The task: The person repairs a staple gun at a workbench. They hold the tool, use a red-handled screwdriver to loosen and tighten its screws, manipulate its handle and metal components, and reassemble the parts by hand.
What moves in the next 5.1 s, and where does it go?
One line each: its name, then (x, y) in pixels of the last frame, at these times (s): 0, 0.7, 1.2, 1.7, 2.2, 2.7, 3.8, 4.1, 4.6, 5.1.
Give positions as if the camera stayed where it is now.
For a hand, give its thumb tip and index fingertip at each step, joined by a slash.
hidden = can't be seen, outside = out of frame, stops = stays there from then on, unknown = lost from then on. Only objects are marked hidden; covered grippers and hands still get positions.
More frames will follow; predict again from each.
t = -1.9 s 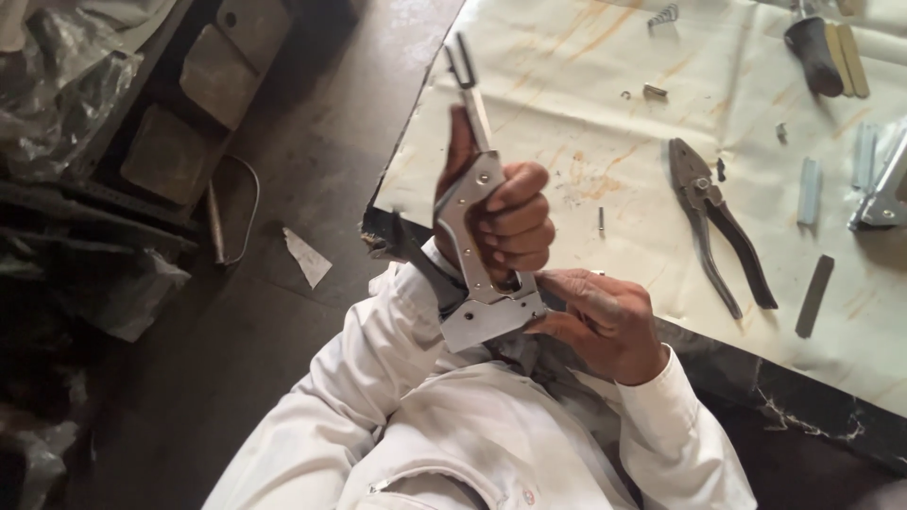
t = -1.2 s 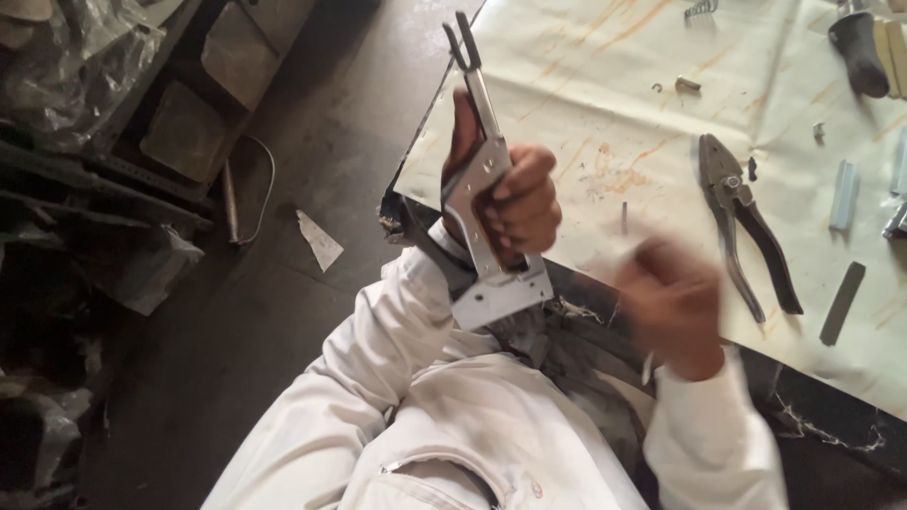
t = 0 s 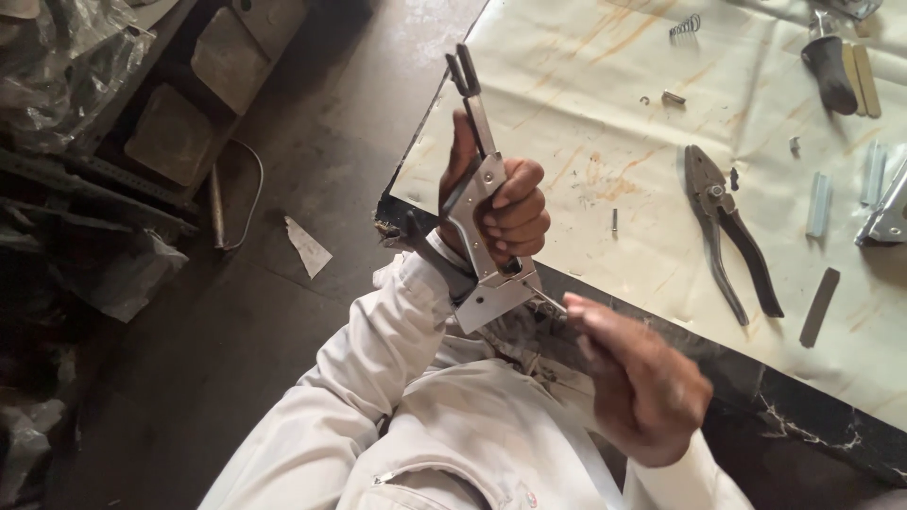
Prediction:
silver staple gun with black handle and extended rail: (478, 227) (490, 233) (488, 228) (483, 229) (486, 227) (489, 228) (499, 231) (504, 232) (582, 211) (585, 219)
red-handled screwdriver: (572, 313) (598, 282) (646, 283) hidden hidden hidden hidden hidden (610, 358) (615, 385)
thin metal pin: (615, 224) (615, 224) (615, 224) (606, 218) (555, 282) (544, 281) hidden hidden hidden hidden
left hand: (452, 113)/(492, 201) (470, 116)/(502, 200) (463, 115)/(499, 197) (453, 117)/(493, 198) (455, 114)/(493, 195) (464, 115)/(502, 199) (476, 118)/(512, 203) (477, 113)/(516, 199) (554, 142)/(581, 155) (563, 176)/(580, 170)
right hand: (589, 324)/(593, 306) (591, 281)/(619, 268) (638, 278)/(665, 262) (612, 226)/(621, 213) (572, 295)/(567, 279) (557, 302)/(556, 286) (545, 292)/(548, 277) (530, 327)/(550, 272) (585, 278)/(585, 282) (627, 276)/(602, 286)

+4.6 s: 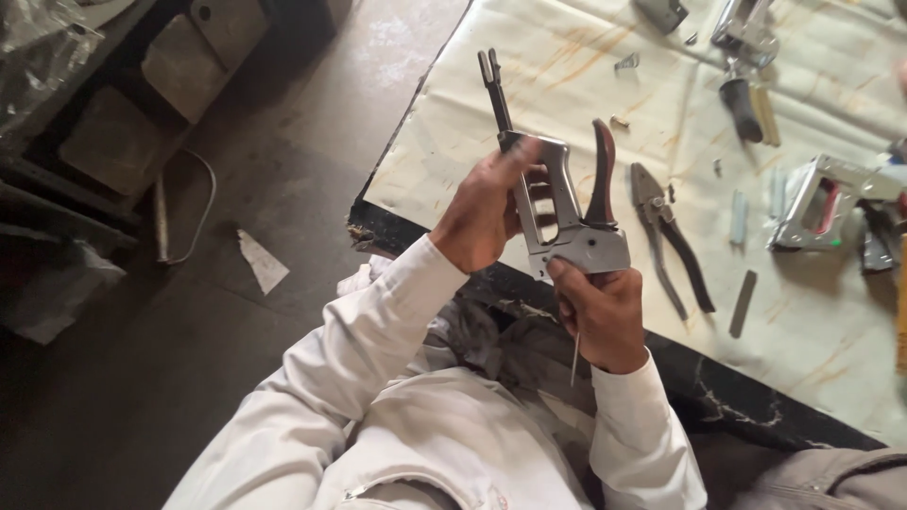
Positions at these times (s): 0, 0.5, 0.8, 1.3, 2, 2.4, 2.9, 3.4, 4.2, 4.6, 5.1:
silver staple gun with black handle and extended rail: (553, 203) (556, 209) (554, 207) (552, 211) (547, 211) (546, 212) (529, 214) (533, 206) (535, 219) (528, 217) (521, 233)
red-handled screwdriver: (578, 337) (584, 360) (581, 357) (580, 360) (581, 355) (582, 344) (582, 324) (597, 305) (623, 307) (626, 304) (630, 301)
left hand: (531, 138)/(551, 153) (538, 168)/(551, 166) (540, 169)/(550, 166) (562, 226)/(568, 195) (560, 232)/(541, 186) (556, 238)/(558, 203) (548, 248)/(553, 216) (525, 233)/(524, 257) (550, 216)/(536, 197) (553, 211)/(538, 189) (542, 210)/(532, 199)
right hand: (555, 264)/(554, 270) (592, 259)/(570, 271) (594, 262)/(576, 277) (600, 266)/(577, 273) (573, 279)/(559, 269) (576, 276)/(562, 265) (558, 278)/(555, 252) (559, 261)/(565, 237) (565, 257)/(560, 226) (575, 251)/(581, 214) (576, 253)/(582, 205)

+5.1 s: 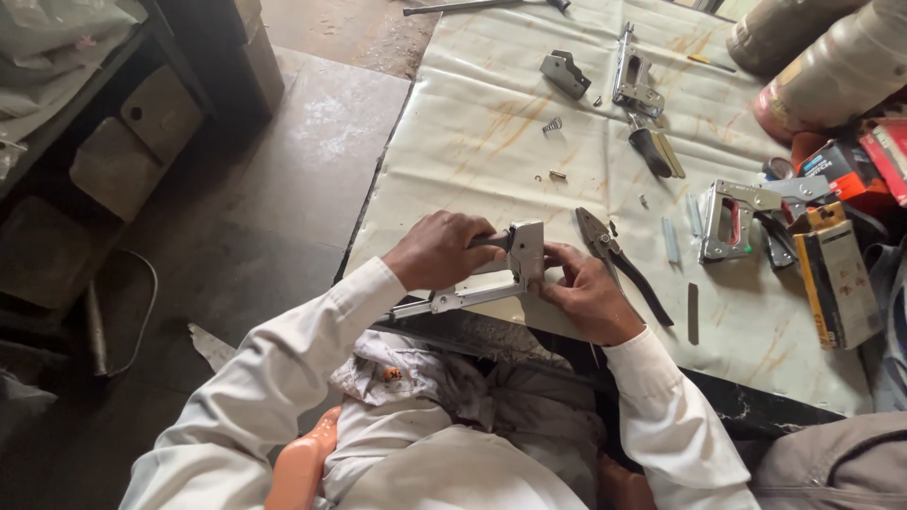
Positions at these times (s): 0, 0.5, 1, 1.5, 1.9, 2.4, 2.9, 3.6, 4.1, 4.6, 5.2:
silver staple gun with black handle and extended rail: (485, 278) (481, 275) (477, 276) (495, 275) (509, 264) (488, 270) (482, 266) (478, 260) stops
red-handled screwdriver: (587, 323) hidden hidden hidden hidden hidden hidden (540, 224) (511, 222) (496, 238) hidden
left hand: (502, 254)/(490, 246) (497, 254)/(492, 235) (484, 252)/(488, 225) (500, 273)/(529, 232) (501, 265)/(521, 237) (484, 303)/(484, 283) (476, 314)/(478, 286) (511, 320)/(472, 291) (512, 317)/(473, 290) (509, 323)/(470, 298) (505, 322)/(470, 291)
right hand: (535, 288)/(531, 247) (532, 291)/(521, 247) (531, 285)/(519, 245) (526, 288)/(520, 262) (529, 291)/(528, 261) (539, 315)/(536, 266) (509, 337)/(533, 273) (602, 231)/(591, 226) (556, 251)/(545, 237) (564, 260)/(529, 263) (529, 258)/(494, 286)

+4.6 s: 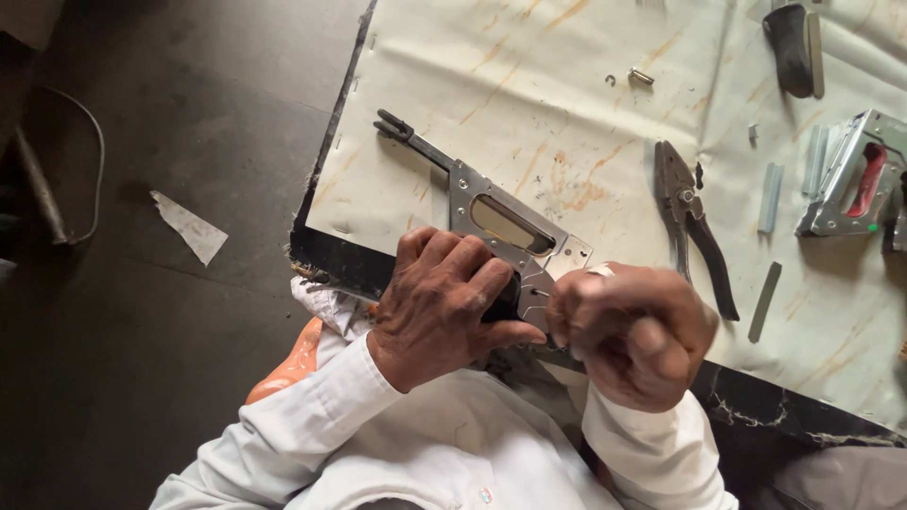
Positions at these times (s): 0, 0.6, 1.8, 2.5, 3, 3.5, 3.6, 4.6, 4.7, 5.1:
silver staple gun with black handle and extended rail: (507, 234) (505, 232) (516, 251) (517, 252) (517, 254) (517, 261) (518, 260) (522, 254) (523, 250) (522, 261)
red-handled screwdriver: (560, 297) hidden (598, 318) (597, 319) (594, 325) (634, 215) (634, 238) stops
thick metal pivot pin: (641, 76) (641, 76) (641, 76) (641, 76) (641, 76) (641, 76) (641, 76) (598, 250) (597, 243) (598, 238)
left hand: (543, 342)/(494, 285) (537, 338)/(496, 277) (504, 326)/(510, 302) (498, 326)/(516, 303) (505, 336)/(511, 317) (490, 339)/(506, 309) (489, 339)/(508, 309) (499, 323)/(514, 298) (506, 338)/(521, 290) (505, 344)/(525, 314)
right hand: (668, 333)/(600, 304) (607, 318)/(535, 319) (543, 345)/(588, 234) (540, 345)/(594, 235) (540, 342)/(596, 231) (620, 173)/(661, 147) (641, 142)/(666, 119) (609, 259)/(613, 246) (607, 255)/(611, 242) (608, 249)/(611, 239)

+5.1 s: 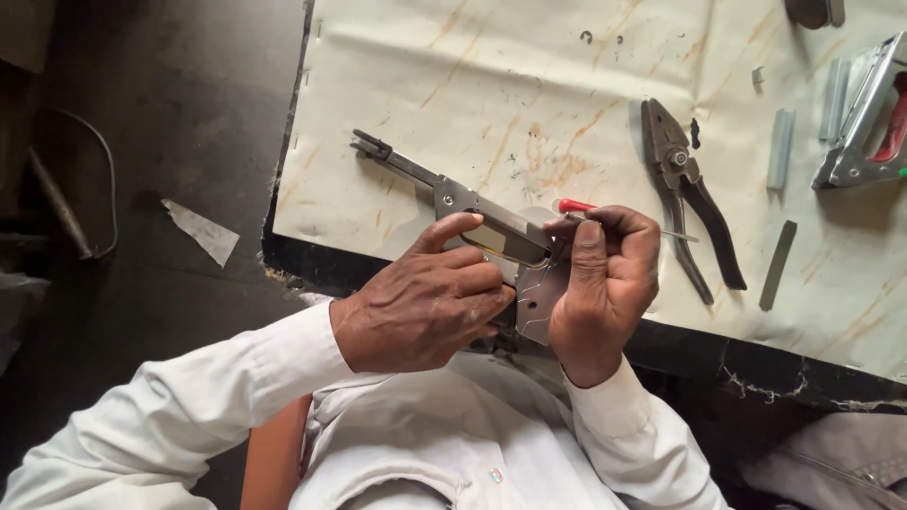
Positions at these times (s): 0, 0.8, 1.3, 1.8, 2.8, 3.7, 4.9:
silver staple gun with black handle and extended rail: (500, 248) (507, 239) (497, 233) (517, 200) (518, 220) stops
thick metal pivot pin: (577, 217) hidden hidden hidden hidden (586, 267) (555, 276)
left hand: (489, 337)/(507, 304) (486, 331)/(508, 286) (486, 310)/(518, 253) (510, 301)/(510, 271) (557, 330)/(498, 276) (545, 329)/(496, 278) (538, 326)/(496, 276)
right hand: (590, 227)/(594, 215) (547, 334)/(596, 264) (526, 348)/(612, 237) (547, 308)/(621, 222) (568, 325)/(622, 219) (600, 281)/(593, 258) (568, 279)/(573, 266)

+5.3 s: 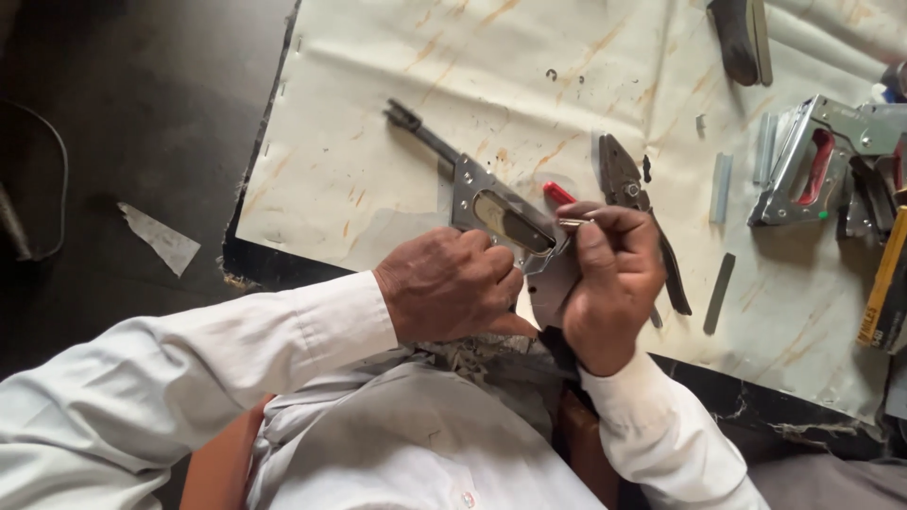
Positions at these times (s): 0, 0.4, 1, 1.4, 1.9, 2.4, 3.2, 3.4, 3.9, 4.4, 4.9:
red-handled screwdriver: (567, 200) (567, 200) (567, 200) (567, 200) (667, 203) (610, 290) (567, 271) (564, 280) (607, 282) (639, 283) hidden
thick metal pivot pin: (572, 222) (556, 261) (556, 278) (581, 281) (581, 281) (581, 281) (581, 281) (581, 281) (581, 281) (563, 277) (546, 274)
right hand: (590, 227)/(592, 216) (568, 266)/(571, 247) (568, 282)/(569, 268) (600, 241)/(613, 218) (654, 198)/(704, 143) (631, 296)/(659, 271) (553, 282)/(564, 254) (559, 286)/(575, 258) (709, 265)/(700, 238) (603, 273)/(612, 254) (559, 282)/(565, 266)

